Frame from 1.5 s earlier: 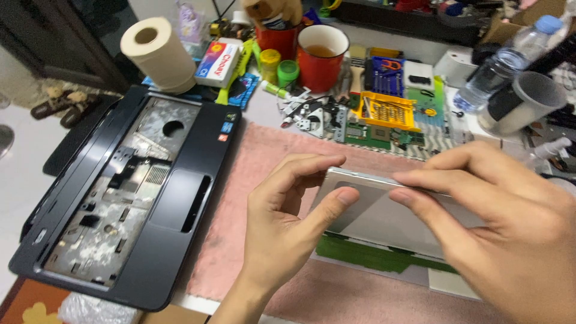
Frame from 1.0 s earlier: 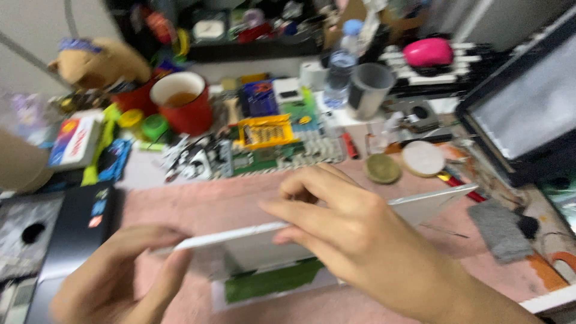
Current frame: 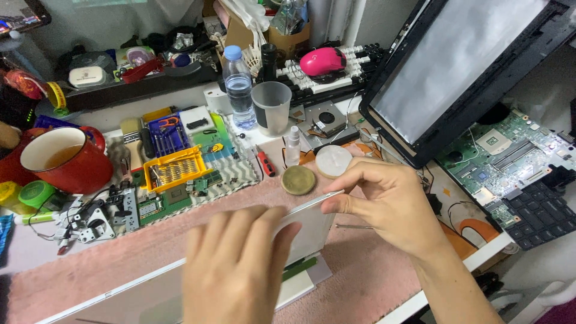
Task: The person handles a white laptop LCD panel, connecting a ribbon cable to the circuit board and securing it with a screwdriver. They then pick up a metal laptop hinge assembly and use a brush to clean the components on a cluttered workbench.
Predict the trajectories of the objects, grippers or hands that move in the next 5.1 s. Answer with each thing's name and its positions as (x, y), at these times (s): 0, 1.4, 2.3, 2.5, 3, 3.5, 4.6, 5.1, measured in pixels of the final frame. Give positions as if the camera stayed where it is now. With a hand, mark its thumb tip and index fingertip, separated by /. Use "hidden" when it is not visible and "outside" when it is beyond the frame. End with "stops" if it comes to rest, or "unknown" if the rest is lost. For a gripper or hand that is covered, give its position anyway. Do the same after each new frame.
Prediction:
white laptop LCD panel: (176, 297) (173, 289) (221, 260) (224, 258) (231, 250) (207, 262) (211, 292) (213, 293)
left hand: (298, 223)/(281, 211) (272, 226)/(262, 213) outside outside outside outside outside outside
right hand: (321, 207)/(325, 191) (325, 228)/(323, 218) (323, 233)/(326, 223) (325, 234)/(329, 224) (328, 237)/(333, 226) (328, 259)/(313, 231) (324, 283)/(322, 276) (310, 311)/(308, 294)

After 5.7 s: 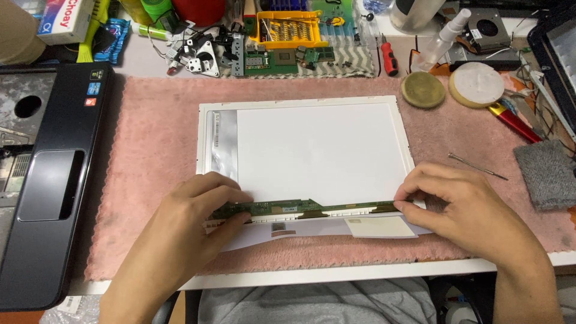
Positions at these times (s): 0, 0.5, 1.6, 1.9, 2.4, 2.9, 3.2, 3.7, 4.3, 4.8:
white laptop LCD panel: (304, 160) (306, 160) (310, 159) (292, 166) (274, 155) (267, 149) (259, 148) (260, 150) (268, 151) (261, 151)
left hand: (244, 215)/(252, 205) (236, 230)/(244, 233) (239, 236)/(237, 185) (229, 240)/(221, 175) (183, 215)/(188, 199) (193, 203)/(185, 201) (190, 204)/(182, 201) (185, 206)/(181, 200) (192, 205)/(183, 204) (192, 211)/(190, 204)
right hand: (401, 206)/(404, 208) (403, 209)/(398, 209) (404, 204)/(392, 194) (334, 213)/(322, 199) (233, 218)/(224, 199) (232, 216)/(229, 197) (227, 208)/(225, 200) (229, 204)/(226, 198) (219, 204)/(211, 191) (220, 206)/(216, 194)

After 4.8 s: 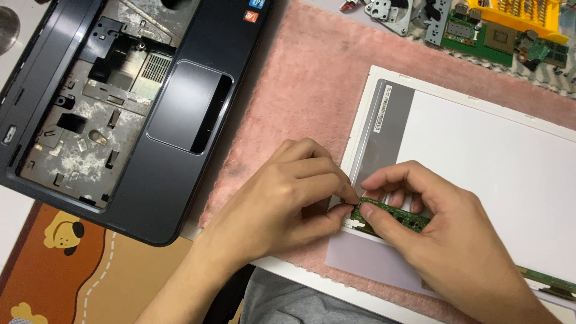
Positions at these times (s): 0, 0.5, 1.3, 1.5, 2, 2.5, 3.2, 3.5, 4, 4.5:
left hand: (350, 214)/(352, 205) (350, 210)/(352, 207) (346, 214)/(349, 211) (351, 217)/(350, 208) (343, 216)/(346, 215) (352, 212)/(354, 207) (346, 232)/(345, 199) (350, 245)/(346, 200) (352, 242)/(349, 201) (325, 231)/(338, 198)
right hand: (364, 210)/(362, 192) (361, 209)/(351, 198) (365, 207)/(377, 185) (366, 208)/(378, 188) (366, 209)/(377, 193) (369, 213)/(375, 205) (371, 216)/(373, 212) (376, 220)/(376, 210) (378, 228)/(366, 203) (396, 243)/(387, 212)

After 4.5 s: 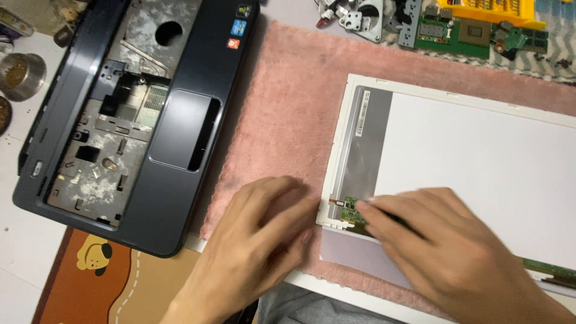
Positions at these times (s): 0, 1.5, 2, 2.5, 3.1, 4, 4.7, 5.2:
white laptop LCD panel: (464, 180) (430, 172) (426, 173) (436, 180) (447, 180) (529, 217) (482, 300) (491, 305)
right hand: (378, 238)/(365, 209) outside outside outside outside outside outside outside

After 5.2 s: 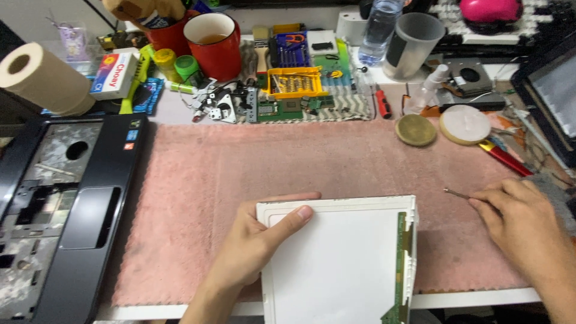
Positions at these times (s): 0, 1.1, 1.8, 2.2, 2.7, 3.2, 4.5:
thin silver screwdriver: (464, 196) (401, 153) (403, 161) (381, 156) (375, 161) (374, 167) (337, 157)
left hand: (309, 210)/(318, 200) (304, 213)/(313, 207) (304, 217)/(313, 213) (308, 212)/(318, 207) (308, 210)/(320, 206) (309, 214)/(319, 209) (304, 207)/(275, 230)
right hand: (472, 205)/(472, 196) (390, 171)/(388, 167) (391, 181)/(387, 182) (372, 174)/(367, 171) (368, 180)/(364, 178) (363, 186)/(360, 189) (330, 178)/(328, 165)

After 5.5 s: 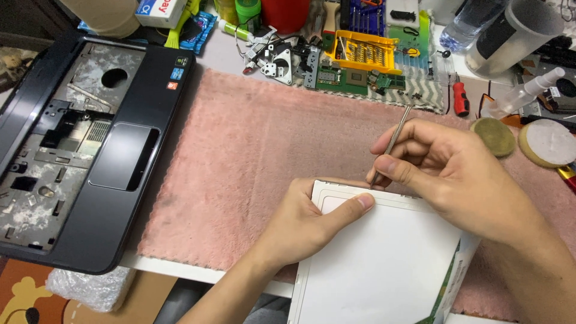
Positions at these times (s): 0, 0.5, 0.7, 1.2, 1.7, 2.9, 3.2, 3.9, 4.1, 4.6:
white laptop LCD panel: (378, 265) (377, 269) (376, 264) (372, 261) (369, 262) (388, 250) (434, 207) (492, 200) (492, 190) (455, 181)
thin silver screwdriver: (392, 144) (391, 150) (387, 139) (340, 134) (337, 134) (523, 165) outside outside outside outside
left hand: (369, 200)/(379, 189) (369, 203)/(374, 198) (366, 199)/(371, 199) (356, 192)/(341, 210) (356, 192)/(336, 211) (326, 221)/(337, 241) (539, 71)/(452, 118) (539, 181)/(486, 153) (408, 144)/(374, 136) (327, 128)/(307, 109)
right hand: (378, 165)/(376, 154) (374, 173)/(372, 167) (372, 162)/(370, 150) (329, 156)/(329, 131) (324, 158)/(327, 144) (507, 173)/(482, 173) outside outside outside outside

